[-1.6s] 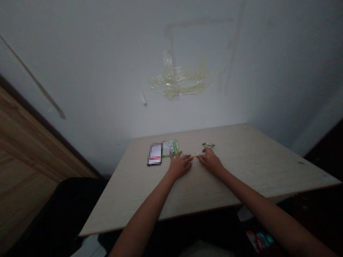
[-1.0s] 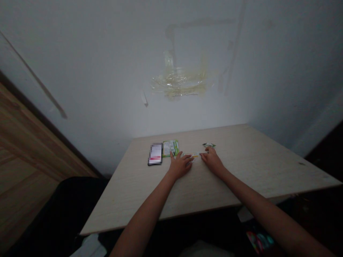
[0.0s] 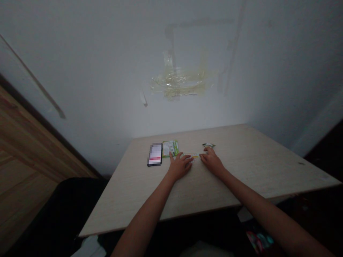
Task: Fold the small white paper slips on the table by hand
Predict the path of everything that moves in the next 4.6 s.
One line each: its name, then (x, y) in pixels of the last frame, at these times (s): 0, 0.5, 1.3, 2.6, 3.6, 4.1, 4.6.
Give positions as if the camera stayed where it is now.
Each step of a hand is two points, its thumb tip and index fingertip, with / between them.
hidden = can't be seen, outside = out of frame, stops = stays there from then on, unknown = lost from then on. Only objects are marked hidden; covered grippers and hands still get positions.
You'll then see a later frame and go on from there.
right hand: (201, 155)/(200, 157) (199, 158)/(197, 158) (196, 162)/(194, 160) (195, 162)/(194, 162) (195, 161)/(194, 160) stops

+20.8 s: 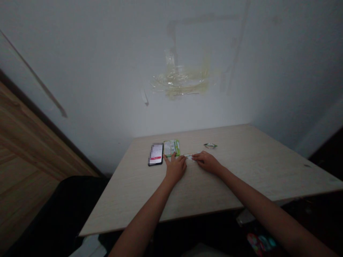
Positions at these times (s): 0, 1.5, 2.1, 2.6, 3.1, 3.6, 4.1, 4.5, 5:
left hand: (186, 163)/(188, 158) (191, 169)/(193, 163) (191, 166)/(193, 160) (190, 164)/(192, 160) (190, 164)/(191, 159) (191, 164)/(192, 159) (193, 165)/(191, 157) (190, 165)/(191, 158) (190, 164)/(190, 160)

